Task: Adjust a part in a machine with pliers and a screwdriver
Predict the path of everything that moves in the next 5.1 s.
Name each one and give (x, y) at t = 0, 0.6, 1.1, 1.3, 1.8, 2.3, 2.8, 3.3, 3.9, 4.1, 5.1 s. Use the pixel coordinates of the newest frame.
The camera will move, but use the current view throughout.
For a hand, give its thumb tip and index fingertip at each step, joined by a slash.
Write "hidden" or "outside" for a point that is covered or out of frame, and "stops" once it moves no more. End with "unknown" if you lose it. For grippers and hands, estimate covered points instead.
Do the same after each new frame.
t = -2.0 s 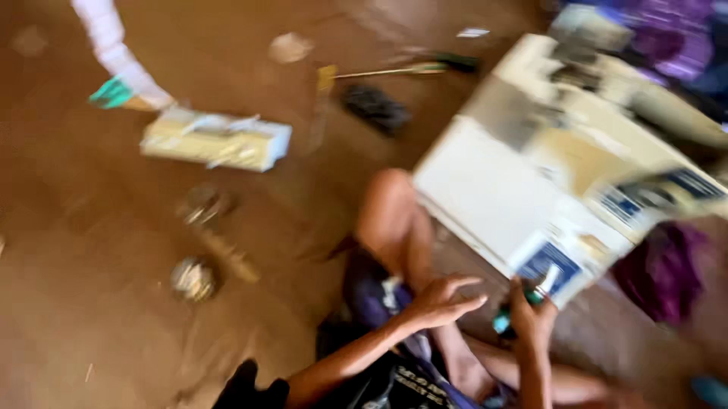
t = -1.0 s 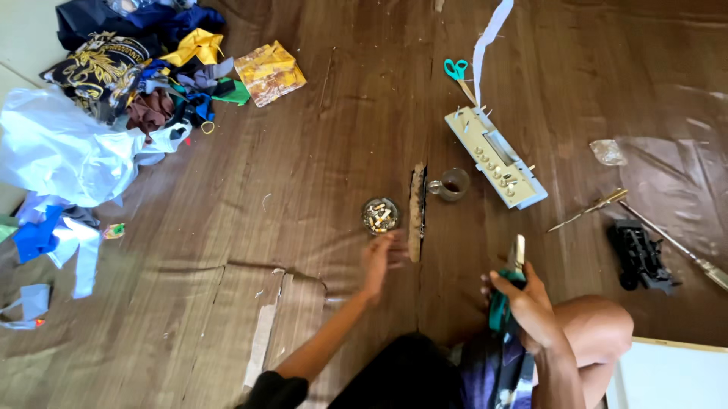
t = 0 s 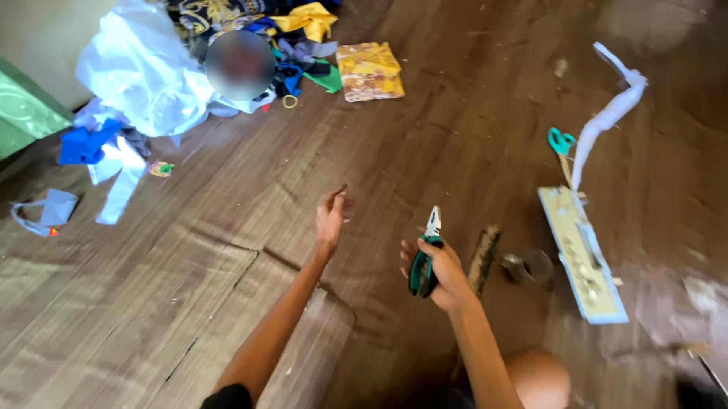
green-handled pliers: (429, 250) (376, 164) (359, 95) (358, 96) (354, 98) (383, 136) (521, 248) outside outside outside outside
left hand: (343, 194)/(346, 188) (335, 181)/(319, 158) (346, 180)/(330, 157) (349, 190)/(331, 163) (346, 175)/(330, 154) (339, 173)/(327, 152) (371, 177)/(371, 152) outside unknown
right hand: (415, 239)/(417, 238) (362, 158)/(370, 166) (357, 95)/(359, 79) (358, 101)/(358, 90) (356, 98)/(352, 90) (367, 124)/(369, 123) (503, 216)/(510, 215) outside outside outside outside

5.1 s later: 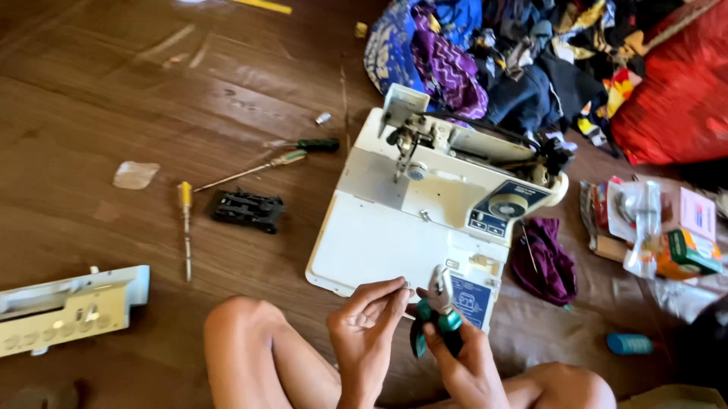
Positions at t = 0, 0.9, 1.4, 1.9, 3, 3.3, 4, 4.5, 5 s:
green-handled pliers: (439, 310) (441, 325) (441, 332) (447, 342) (461, 350) (461, 348) (459, 332) (455, 334) (455, 336)
small metal spring: (407, 284) (429, 292) (435, 296) (439, 303) (438, 312) (442, 306) (435, 311) (426, 305) (429, 311)
left hand: (408, 295)/(405, 282) (428, 299)/(429, 292) (431, 304)/(433, 293) (437, 313)/(437, 301) (437, 315)/(437, 307) (437, 316)/(437, 304) (434, 319)/(434, 304) (425, 314)/(421, 295) (429, 319)/(428, 304)
right hand: (423, 323)/(419, 293) (426, 334)/(426, 311) (427, 341)/(427, 320) (437, 352)/(441, 317) (450, 352)/(451, 315) (469, 367)/(454, 312) (479, 359)/(462, 301) (474, 355)/(457, 303) (477, 362)/(459, 304)

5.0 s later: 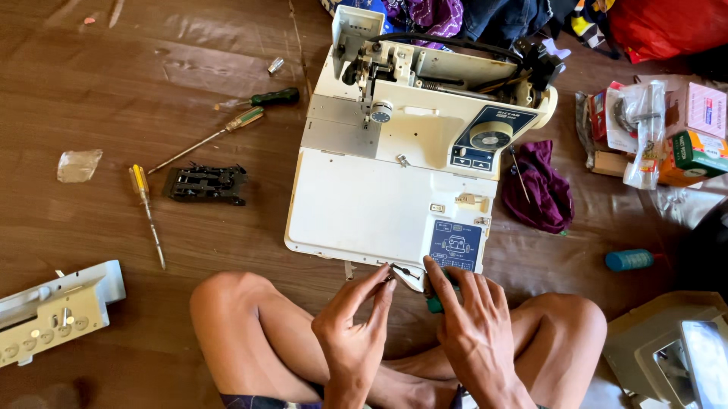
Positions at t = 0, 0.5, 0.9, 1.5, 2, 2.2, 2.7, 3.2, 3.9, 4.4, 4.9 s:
green-handled pliers: (429, 292) (424, 303) (417, 299) (413, 299) (408, 299) (420, 310) (405, 294) (409, 290) (417, 295) stops
small metal spring: (389, 275) (391, 272) (385, 270) (388, 268) (388, 266) (366, 263) (376, 263) (383, 265) (391, 267) stops
left hand: (391, 283)/(387, 267) (393, 287)/(384, 273) (388, 284)/(379, 268) (391, 283)/(383, 267) (387, 275)/(381, 262) (362, 271)/(358, 261) (376, 271)/(368, 258) (386, 274)/(378, 262) (388, 270)/(382, 259) (389, 273)/(387, 265) (395, 280)/(389, 264)
right hand: (456, 314)/(429, 258) (436, 320)/(417, 269) (424, 314)/(415, 276) (398, 304)/(400, 281) (390, 304)/(391, 292) (396, 315)/(397, 300) (400, 303)/(397, 274) (404, 298)/(402, 274) (402, 303)/(395, 277) (406, 306)/(406, 282) (408, 304)/(411, 277)

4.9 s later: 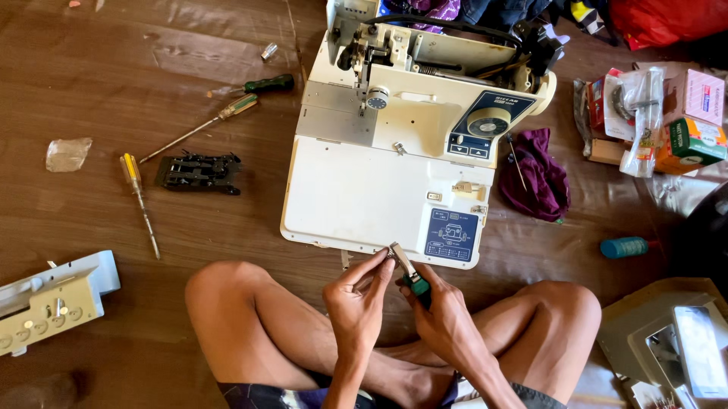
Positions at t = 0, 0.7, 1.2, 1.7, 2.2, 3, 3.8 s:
green-handled pliers: (416, 282) (414, 283) (413, 284) (416, 283) (425, 275) (435, 267) (435, 272)
small metal spring: (390, 253) (390, 259) (390, 260) (392, 260) (377, 262) hidden (400, 269)
left hand: (392, 264)/(386, 248) (395, 270)/(391, 257) (393, 270)/(391, 258) (393, 268)/(393, 275) (379, 267)/(382, 277) (391, 277)/(391, 275) (401, 279)/(393, 287)
right hand: (405, 289)/(408, 263) (407, 292)/(402, 272) (403, 294)/(404, 272) (403, 289)/(405, 273) (444, 289)/(419, 247) (467, 273)/(428, 238) (463, 277)/(426, 245)

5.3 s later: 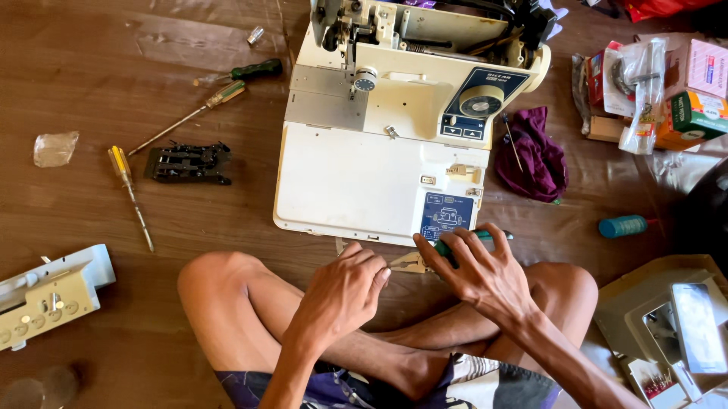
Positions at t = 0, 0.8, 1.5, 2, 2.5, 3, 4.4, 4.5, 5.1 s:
green-handled pliers: (438, 254) (434, 267) (432, 272) (433, 273) (434, 266) (436, 269) (412, 282) (411, 284) (406, 291)
small metal spring: (397, 266) (396, 263) (394, 260) (394, 264) (393, 259) (398, 260) (384, 261) (382, 261) (378, 264)
left hand: (386, 275)/(377, 282) (371, 273)/(380, 282) (390, 260)/(390, 276) (393, 267)/(394, 275) (392, 261)/(396, 277) (394, 264)/(396, 275) (384, 264)/(393, 248) (380, 264)/(390, 251) (374, 267)/(386, 256)
right hand: (449, 244)/(420, 236) (451, 262)/(435, 257) (425, 277)/(427, 262) (418, 280)/(420, 265) (442, 272)/(422, 253) (460, 279)/(422, 240) (388, 287)/(400, 290) (385, 290)/(397, 293) (379, 300)/(396, 305)

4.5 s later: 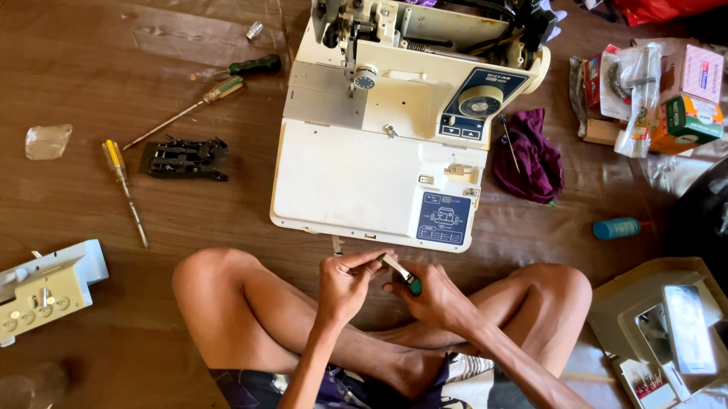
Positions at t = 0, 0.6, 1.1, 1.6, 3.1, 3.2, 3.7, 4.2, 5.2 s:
green-handled pliers: (411, 281) (405, 288) (408, 279) (420, 271) (440, 263) (445, 264) (513, 233) (623, 141) (551, 146)
small metal spring: (382, 258) (377, 261) (379, 250) (357, 238) (396, 249) (399, 250) (453, 193) (597, 95) hidden
left hand: (380, 260)/(390, 248) (374, 264)/(386, 253) (381, 254)/(389, 242) (364, 247)/(369, 239) (389, 257)/(391, 250) (394, 259)/(396, 249) (449, 203)/(448, 187) (587, 119)/(592, 83) (536, 54)/(539, 41)
right hand: (385, 286)/(397, 290) (378, 297)/(395, 302) (385, 283)/(391, 278) (391, 272)/(397, 276) (403, 256)/(402, 255) (405, 257)/(406, 255) (476, 241)/(482, 208) (583, 210)/(578, 137) (535, 168)/(537, 136)

